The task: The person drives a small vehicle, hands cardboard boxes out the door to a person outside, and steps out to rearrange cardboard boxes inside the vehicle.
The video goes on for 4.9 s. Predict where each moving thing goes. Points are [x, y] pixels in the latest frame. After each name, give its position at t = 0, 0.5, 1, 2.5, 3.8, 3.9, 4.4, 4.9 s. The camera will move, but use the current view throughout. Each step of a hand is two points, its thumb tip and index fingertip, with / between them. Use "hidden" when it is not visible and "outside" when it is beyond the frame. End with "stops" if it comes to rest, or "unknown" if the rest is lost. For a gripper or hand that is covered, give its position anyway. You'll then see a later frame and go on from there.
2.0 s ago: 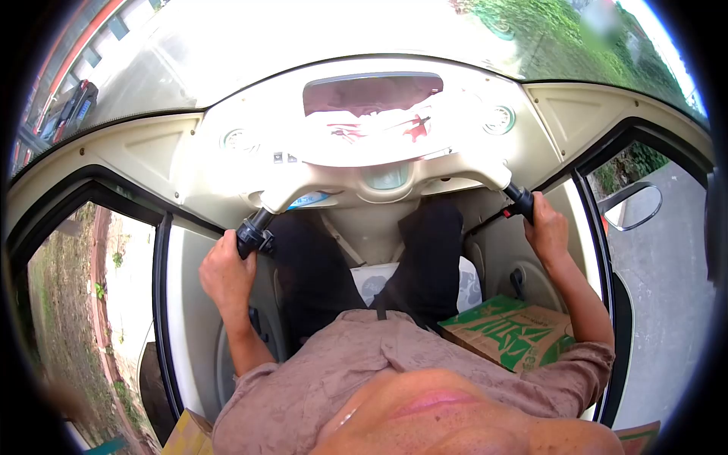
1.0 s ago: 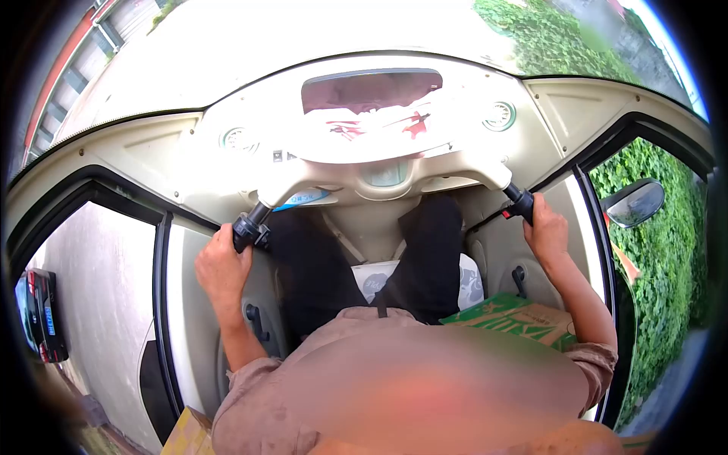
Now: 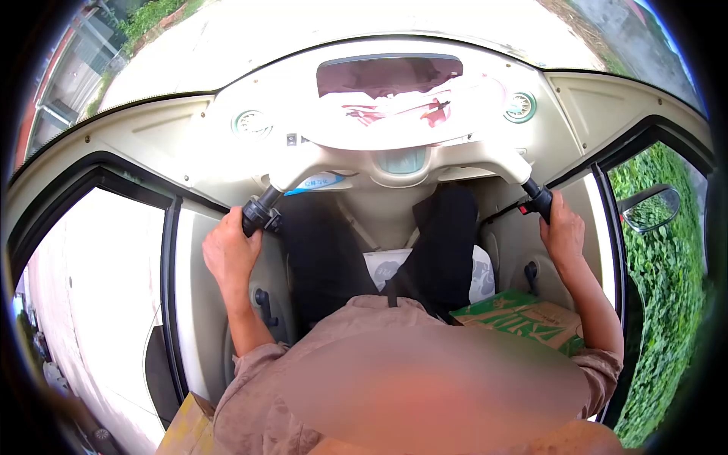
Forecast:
left hand: [253, 226]/[241, 219] [253, 229]/[241, 221] [252, 227]/[240, 217] [253, 225]/[241, 218] [260, 229]/[243, 227] [260, 230]/[244, 227] [259, 234]/[244, 227] [263, 237]/[247, 233]

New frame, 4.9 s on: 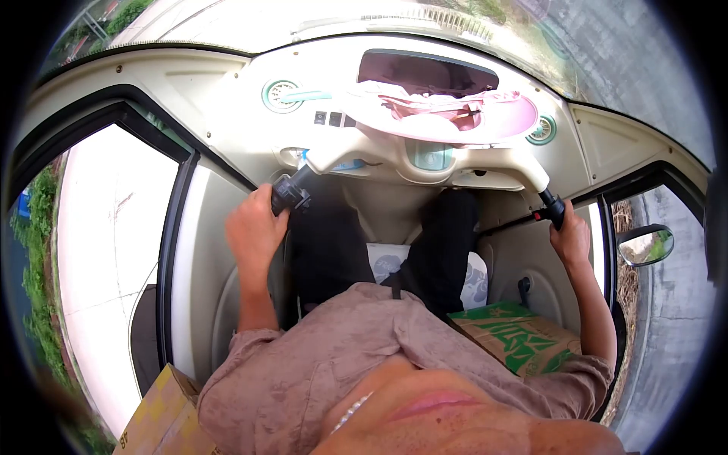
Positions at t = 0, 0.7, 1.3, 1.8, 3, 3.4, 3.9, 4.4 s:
left hand: [282, 207]/[268, 200] [286, 219]/[274, 210] [289, 224]/[275, 214] [293, 230]/[279, 223] [280, 206]/[267, 197] [280, 208]/[269, 195] [280, 207]/[266, 199] [282, 210]/[267, 202]
right hand: [556, 224]/[563, 206] [559, 215]/[566, 199] [561, 212]/[568, 196] [563, 209]/[569, 193] [556, 224]/[564, 209] stops

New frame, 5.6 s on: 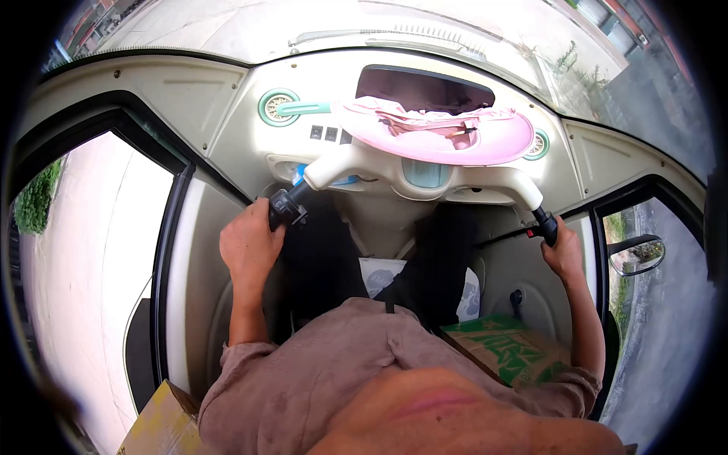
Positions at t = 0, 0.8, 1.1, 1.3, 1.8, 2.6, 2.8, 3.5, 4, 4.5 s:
cream handlebar with black grips: [423, 179] [441, 179] [444, 180] [441, 178] [426, 177] [416, 173] [416, 173] [416, 173] [419, 174] [412, 175]

